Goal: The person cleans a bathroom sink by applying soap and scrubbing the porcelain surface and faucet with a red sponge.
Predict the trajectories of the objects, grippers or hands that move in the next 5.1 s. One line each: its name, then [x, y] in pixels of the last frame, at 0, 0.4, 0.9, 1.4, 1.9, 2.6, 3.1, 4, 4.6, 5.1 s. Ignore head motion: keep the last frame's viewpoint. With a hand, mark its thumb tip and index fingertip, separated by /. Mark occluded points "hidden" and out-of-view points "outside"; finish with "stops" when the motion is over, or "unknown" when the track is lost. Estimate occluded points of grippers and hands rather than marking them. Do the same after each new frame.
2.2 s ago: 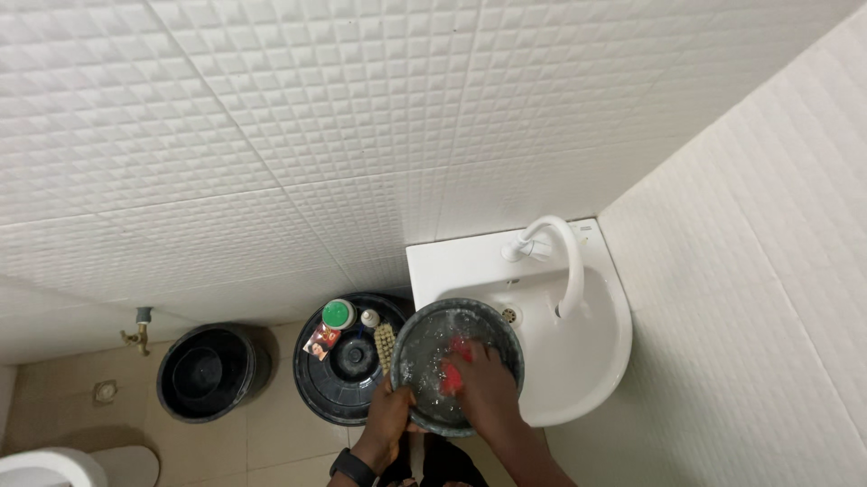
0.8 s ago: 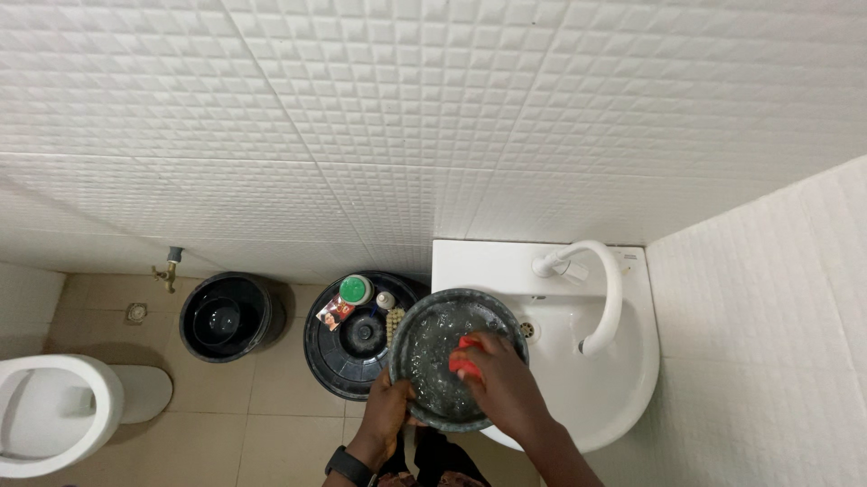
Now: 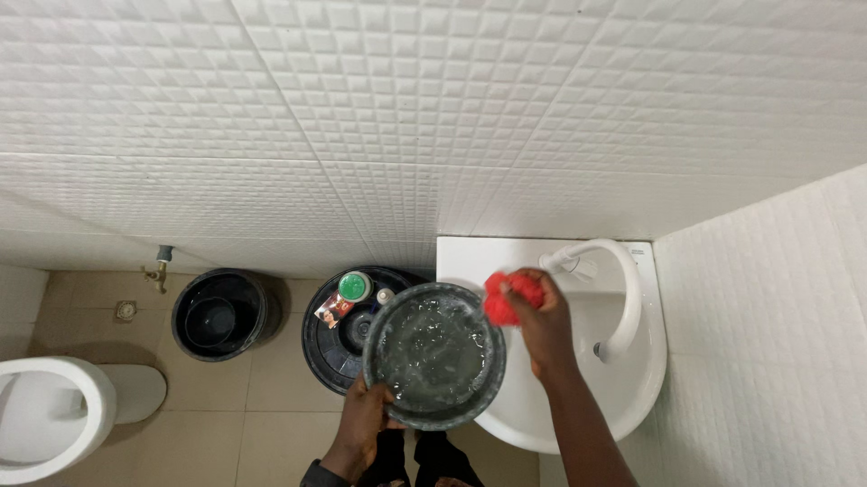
red sponge: [511, 298] [489, 260] [459, 263] [453, 258] [447, 252] [459, 249] [456, 257] [446, 312] [452, 280] [464, 249]
grey plastic basin: [435, 356] [402, 353] [391, 355] [385, 352] [380, 355] [383, 359] [377, 359] [367, 355] stops
left hand: [387, 389]/[394, 374] [358, 395]/[359, 379] [350, 399]/[351, 378] [344, 400]/[348, 379] [342, 402]/[344, 382] [342, 407]/[345, 384] [338, 406]/[341, 389] [329, 404]/[335, 387] stops
right hand: [503, 289]/[509, 280] [484, 282]/[484, 255] [458, 277]/[456, 268] [452, 270]/[451, 254] [448, 261]/[444, 245] [460, 255]/[456, 249] [459, 280]/[446, 258] [439, 339]/[433, 316] [459, 292]/[445, 286] [463, 265]/[466, 245]

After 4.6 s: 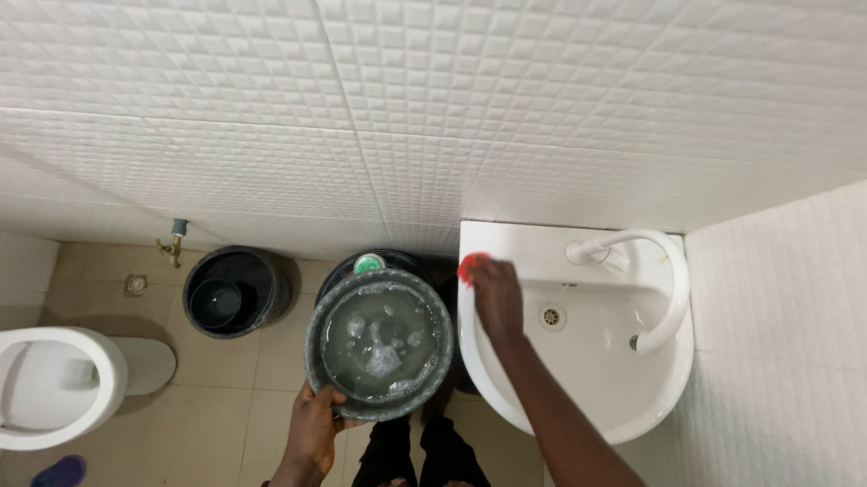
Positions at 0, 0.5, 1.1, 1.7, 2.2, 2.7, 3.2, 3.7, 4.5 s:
red sponge: [473, 268] [486, 237] [504, 233] [462, 291] [462, 276] [475, 260] [464, 243] [519, 274] [478, 239]
grey plastic basin: [379, 344] [383, 344] [384, 344] [383, 344] [390, 354] stops
left hand: [340, 392]/[345, 371] [342, 393]/[347, 371] [345, 393]/[349, 372] [347, 396]/[347, 375] [353, 405]/[353, 379] stops
right hand: [480, 280]/[466, 273] [485, 253]/[489, 232] [500, 256]/[505, 232] [465, 311]/[467, 286] [467, 296]/[467, 269] [484, 277]/[482, 261] [467, 259]/[462, 246] [520, 292]/[517, 267] [480, 244]/[479, 231]

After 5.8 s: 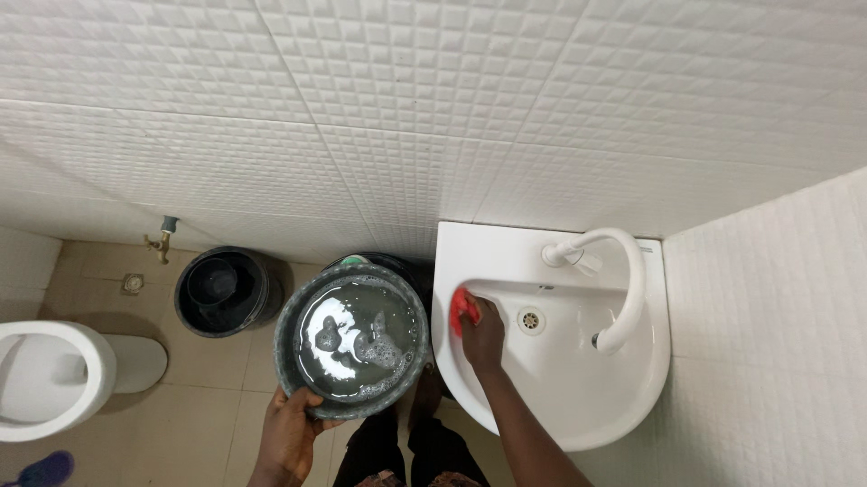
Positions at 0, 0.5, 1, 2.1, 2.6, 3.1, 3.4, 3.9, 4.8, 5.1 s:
red sponge: [462, 308] [457, 313] [457, 334] [467, 397] [444, 321] [536, 416] [465, 349] [577, 400] [527, 398] [478, 377]
grey plastic basin: [352, 340] [356, 346] [357, 343] [357, 342] [361, 348] [373, 355] [378, 366] [386, 369] stops
left hand: [316, 392]/[319, 376] [318, 398]/[320, 379] [321, 396]/[324, 374] [321, 393]/[322, 376] [321, 400]/[321, 387] [328, 405]/[332, 390] [331, 415]/[335, 393] [334, 412]/[341, 395] stops
right hand: [463, 318]/[469, 298] [463, 319]/[467, 302] [450, 345]/[458, 332] [471, 424]/[458, 406] [436, 349]/[445, 326] [533, 439]/[534, 420] [459, 376]/[459, 354] [574, 418]/[567, 402] [528, 410]/[519, 392] [477, 405]/[470, 380]

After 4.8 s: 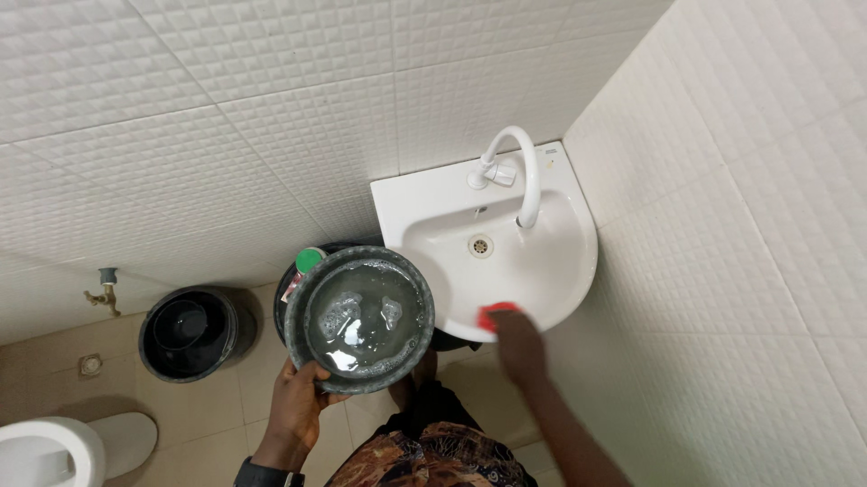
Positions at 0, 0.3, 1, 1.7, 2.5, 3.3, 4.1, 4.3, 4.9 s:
red sponge: [494, 315] [445, 310] [452, 298] [528, 306] [532, 313] [536, 296] [481, 308] [469, 308] [476, 320]
grey plastic basin: [359, 319] [360, 320] [368, 325] [406, 316] [452, 305] [401, 311] [382, 308] stops
left hand: [324, 368]/[326, 352] [323, 368]/[326, 352] [328, 373]/[331, 357] [370, 365]/[370, 344] [425, 354]/[423, 336] [383, 368]/[379, 353] [368, 363]/[360, 352] stops
right hand: [497, 325]/[486, 313] [450, 333]/[440, 315] [445, 325]/[438, 305] [522, 318]/[519, 311] [525, 331]/[528, 322] [541, 317]/[529, 299] [489, 327]/[476, 315] [481, 326]/[463, 309] [486, 330]/[476, 316]

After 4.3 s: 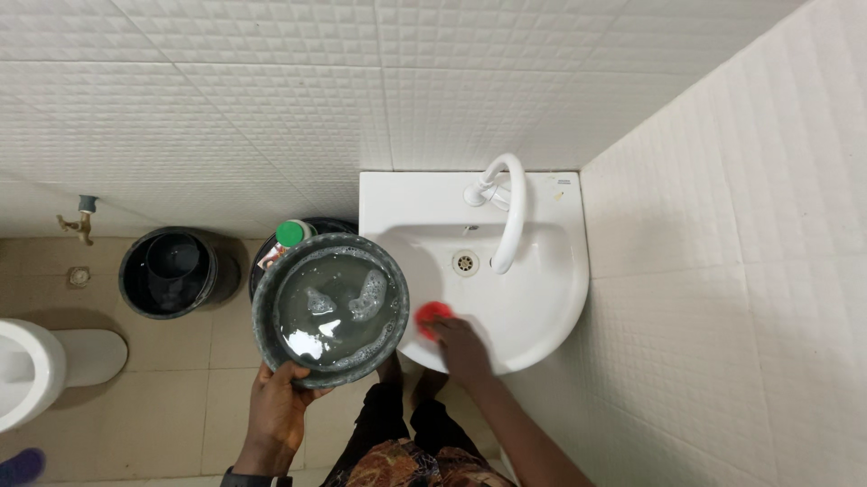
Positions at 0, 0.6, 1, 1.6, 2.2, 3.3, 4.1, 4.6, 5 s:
red sponge: [432, 319] [436, 334] [378, 313] [371, 312] [373, 317] [474, 328] [479, 311] [498, 298] [460, 313]
grey plastic basin: [331, 310] [333, 311] [362, 313] [375, 317] [374, 316] [348, 307] [339, 305] stops
left hand: [303, 368]/[300, 350] [304, 364]/[304, 347] [329, 365]/[331, 346] [337, 365]/[340, 343] [338, 365]/[341, 344] [313, 360]/[315, 346] [308, 356]/[309, 343] stops
right hand: [440, 341]/[426, 319] [444, 346]/[438, 329] [387, 329]/[380, 300] [360, 317]/[361, 286] [386, 327]/[368, 305] [466, 349]/[466, 339] [477, 325]/[482, 317] [505, 307]/[500, 303] [452, 338]/[453, 328]

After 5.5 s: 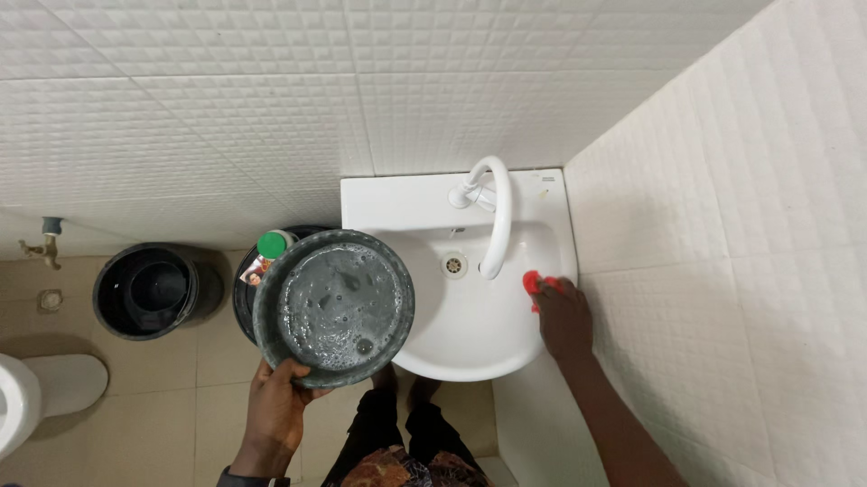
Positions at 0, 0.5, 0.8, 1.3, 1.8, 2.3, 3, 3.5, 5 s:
red sponge: [539, 287] [415, 356] [524, 310] [400, 349] [433, 322] [422, 259] [401, 254] [420, 322] [398, 305]
grey plastic basin: [333, 308] [339, 311] [341, 312] [322, 313] [280, 319] [284, 318] [286, 314] [278, 313] [294, 304]
left hand: [301, 364]/[302, 347] [307, 366]/[306, 348] [306, 366]/[308, 347] [295, 371]/[292, 353] [266, 377]/[262, 355] [262, 380]/[257, 360] [261, 370]/[260, 352] [252, 371]/[251, 352] [265, 362]/[262, 343]
right hand: [536, 300]/[538, 295] [425, 371]/[413, 348] [526, 320]/[524, 330] [416, 364]/[400, 346] [442, 340]/[432, 327] [422, 283]/[418, 264] [404, 257]/[409, 242] [423, 344]/[419, 321] [406, 327]/[397, 305]

